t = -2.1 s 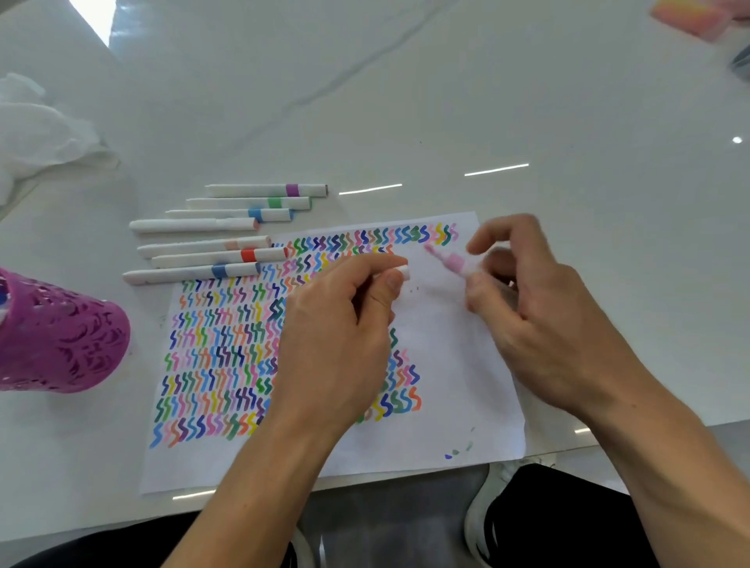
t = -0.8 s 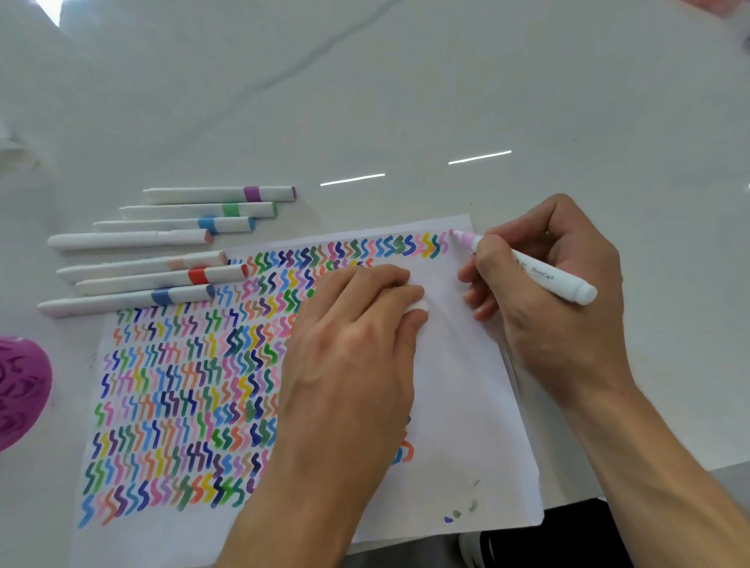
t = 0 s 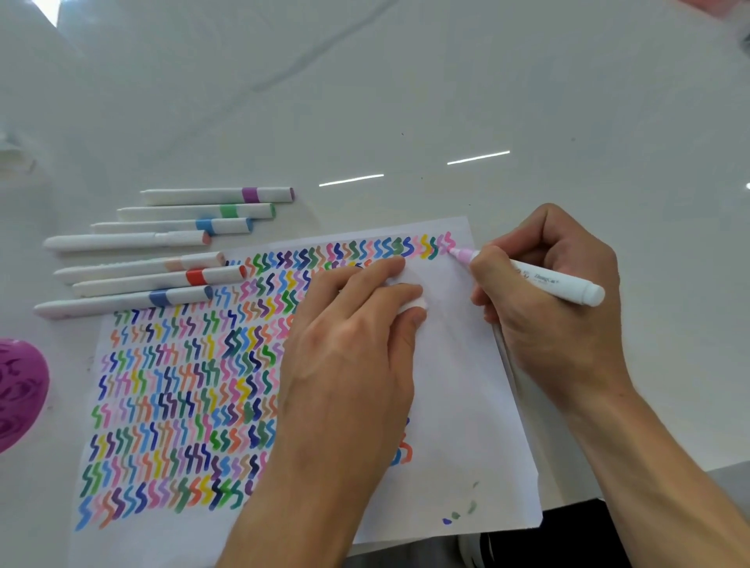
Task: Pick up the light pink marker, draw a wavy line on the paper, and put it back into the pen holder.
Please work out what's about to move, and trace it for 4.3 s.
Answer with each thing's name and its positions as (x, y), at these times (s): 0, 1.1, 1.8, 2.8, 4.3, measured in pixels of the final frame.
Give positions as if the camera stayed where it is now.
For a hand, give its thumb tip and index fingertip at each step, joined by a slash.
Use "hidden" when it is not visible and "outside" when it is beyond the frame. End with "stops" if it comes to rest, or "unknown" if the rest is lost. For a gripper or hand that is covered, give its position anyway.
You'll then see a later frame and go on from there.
white marker with light pink band: (530, 276) (528, 299) (435, 306) (407, 330) hidden
left hand: (411, 307)/(412, 289) (341, 338)/(365, 321) (320, 348)/(359, 351) (314, 347)/(337, 351) outside
right hand: (467, 249)/(499, 267) (477, 262)/(452, 279) (395, 296)/(381, 315) (353, 324)/(326, 337) (396, 274)/(372, 268)

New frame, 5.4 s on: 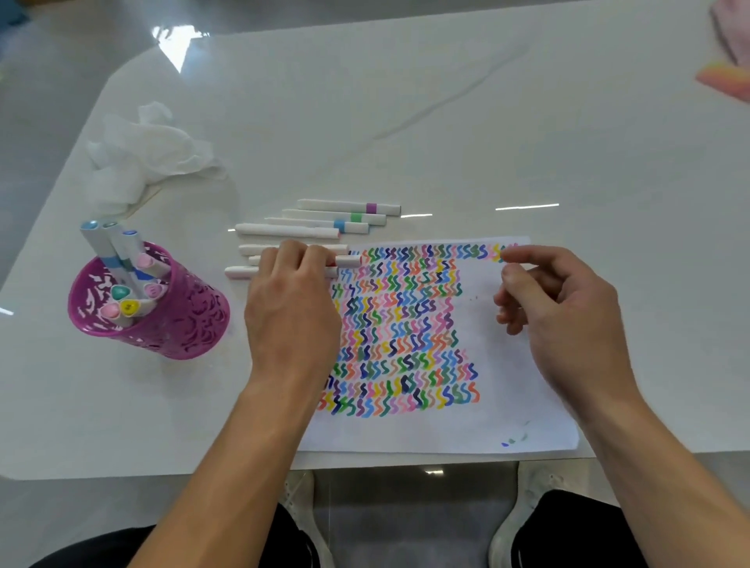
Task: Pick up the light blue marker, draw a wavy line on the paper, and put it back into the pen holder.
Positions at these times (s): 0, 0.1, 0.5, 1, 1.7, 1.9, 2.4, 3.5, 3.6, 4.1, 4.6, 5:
white marker with blue band: (248, 272) (248, 272) (301, 272) (476, 247) (530, 308) (541, 314) (571, 301) (603, 232) (594, 246) (654, 222) (614, 232) (602, 230)
left hand: (315, 276)/(327, 256) (322, 271)/(327, 265) (329, 280)/(342, 267) (433, 256)/(463, 228) (472, 307)/(481, 291) (471, 306)/(481, 297) (479, 287)/(491, 286) (469, 267)/(476, 257) (469, 268)/(476, 260) (475, 290)/(479, 278) stops
right hand: (513, 265)/(504, 255) (501, 277)/(492, 268) (499, 279)/(492, 271) (472, 282)/(474, 259) (483, 318)/(486, 299) (484, 317)/(498, 317) (494, 299)/(533, 318) (556, 254)/(536, 246) (567, 250)/(535, 241) (585, 234)/(560, 254) (555, 246)/(549, 243) (549, 241)/(544, 241)

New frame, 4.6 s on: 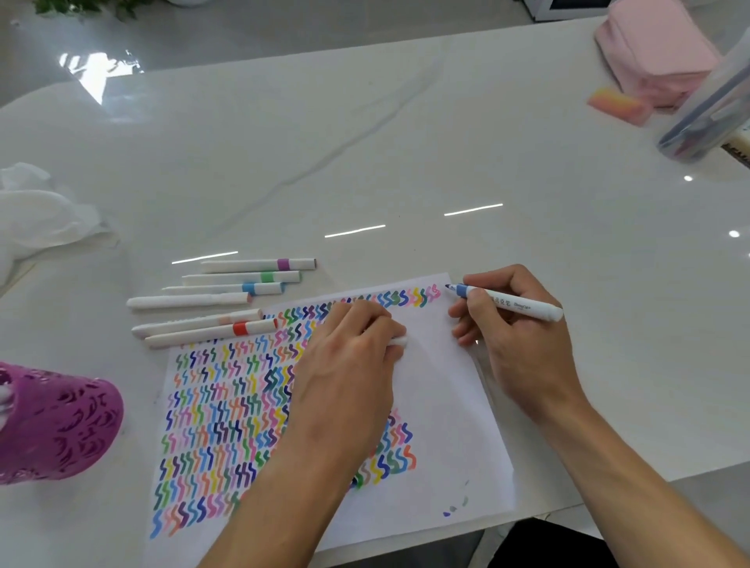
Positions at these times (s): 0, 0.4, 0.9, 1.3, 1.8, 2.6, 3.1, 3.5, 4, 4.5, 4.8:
white marker with blue band: (506, 301) (498, 298) (502, 297) (507, 300) (518, 303) (470, 318) (411, 324) (398, 314) (397, 325) (352, 331) (223, 343)
left hand: (394, 345)/(401, 334) (395, 346)/(400, 333) (395, 348)/(399, 332) (395, 347)/(399, 332) (395, 348)/(399, 332) (354, 341)/(360, 322) (345, 360)/(357, 338) (360, 374)/(366, 365) (347, 371)/(348, 367) (317, 354)/(311, 342) (206, 341)/(191, 322)
right hand: (471, 291)/(465, 290) (465, 286)/(460, 287) (467, 286)/(463, 291) (471, 292)/(467, 296) (480, 292)/(474, 297) (426, 318)/(412, 314) (375, 326)/(368, 342) (384, 301)/(360, 334) (372, 315)/(350, 349) (350, 322)/(332, 359) (343, 326)/(338, 347)

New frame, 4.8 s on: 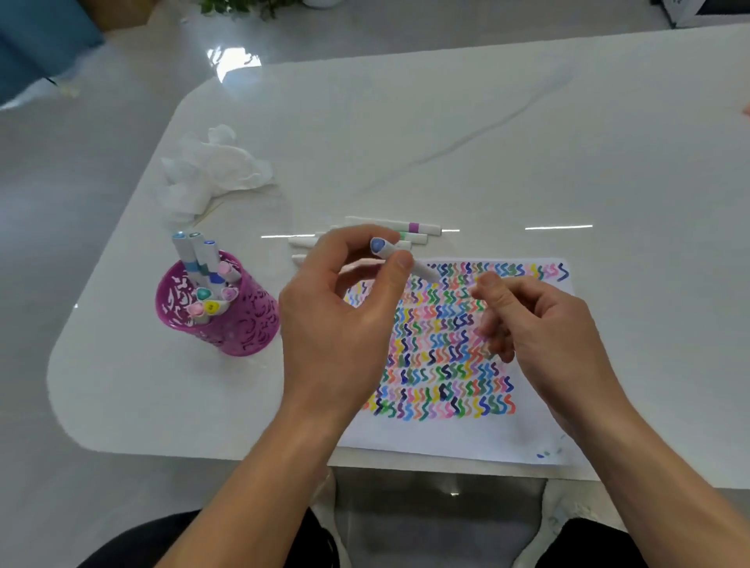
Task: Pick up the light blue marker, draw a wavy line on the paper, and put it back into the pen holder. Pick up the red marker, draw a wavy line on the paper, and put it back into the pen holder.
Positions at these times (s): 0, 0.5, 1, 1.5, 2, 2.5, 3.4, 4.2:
white marker with blue band: (404, 260) (183, 251) (172, 265) (187, 273) (199, 281) stops
white marker with red band: (352, 270) (352, 270) (352, 270) (352, 270) (352, 270) (351, 273) (478, 248) (524, 341)
left hand: (399, 253)/(394, 236) (161, 238)/(132, 178) (167, 258)/(172, 218) (240, 258)/(244, 221) (371, 282)/(383, 260) (383, 273)/(389, 254) (480, 252)/(505, 220) (496, 323)/(500, 324)
right hand: (489, 270)/(472, 293) (498, 290)/(490, 311) (486, 294)/(485, 307) (493, 293)/(489, 307) (508, 283)/(506, 296) (513, 283)/(510, 296) (504, 286)/(501, 278) (499, 336)/(526, 351)

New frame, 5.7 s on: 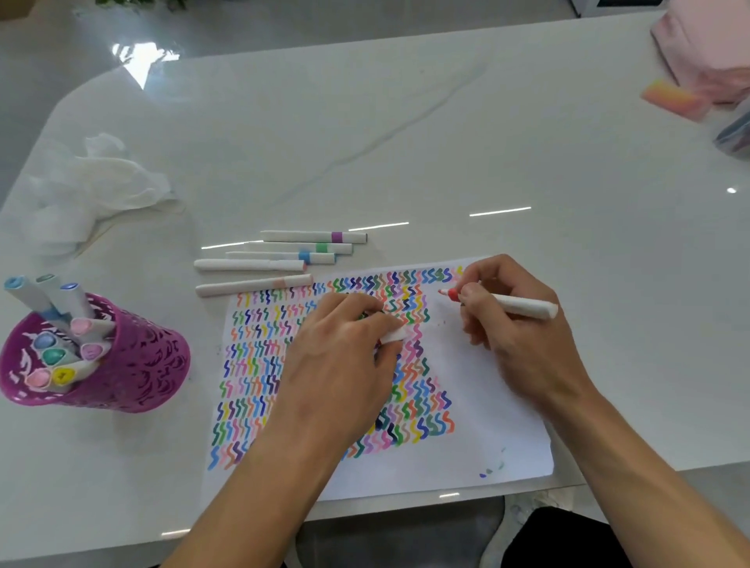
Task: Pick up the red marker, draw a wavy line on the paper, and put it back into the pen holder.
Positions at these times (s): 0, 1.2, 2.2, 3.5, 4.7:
white marker with red band: (502, 303) (481, 302) (508, 279) (445, 301) outside
left hand: (395, 341)/(396, 326) (394, 344)/(391, 329) (386, 337)/(387, 323) (384, 317)/(403, 316) outside
right hand: (466, 285)/(461, 294) (447, 291)/(456, 300) (476, 282)/(470, 273) (425, 295)/(407, 299) (433, 310)/(420, 309)

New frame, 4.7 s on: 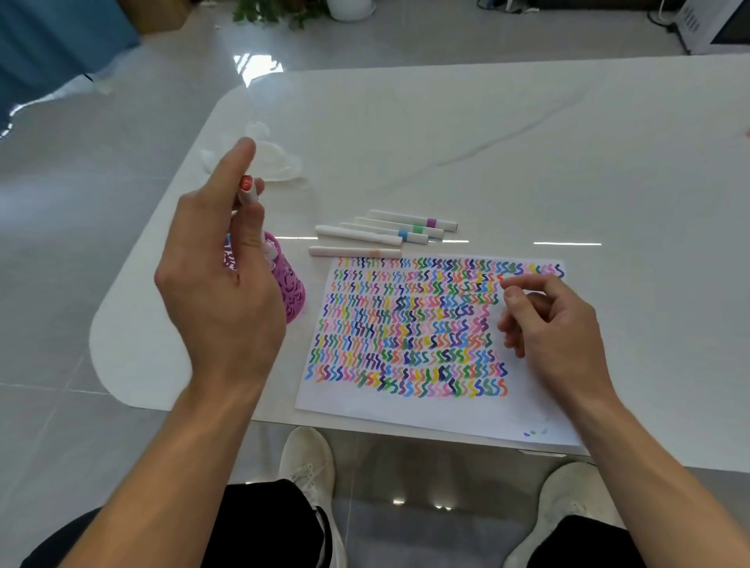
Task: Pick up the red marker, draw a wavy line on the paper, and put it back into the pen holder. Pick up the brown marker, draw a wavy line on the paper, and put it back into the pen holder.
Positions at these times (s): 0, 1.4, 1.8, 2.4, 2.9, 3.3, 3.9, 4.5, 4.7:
white marker with red band: (250, 199) (255, 256) stops
white marker with light brown band: (355, 252) (355, 252) (355, 252) (476, 248) (515, 293) (513, 318) (544, 291) (555, 277) (580, 283)
left hand: (242, 203)/(234, 150) (379, 272)/(393, 249) (373, 263)/(387, 236) (482, 243)/(483, 241) (496, 284)/(498, 270) (488, 299)/(499, 301) (473, 271)/(478, 269) (483, 293)/(489, 285) (481, 303)/(489, 294)
right hand: (512, 288)/(501, 286) (521, 284)/(511, 280) (528, 290)/(521, 287) (506, 287)/(513, 264) (501, 300)/(497, 283) (491, 309)/(498, 320) (537, 290)/(541, 264) (528, 272)/(538, 271) (552, 264)/(549, 265)

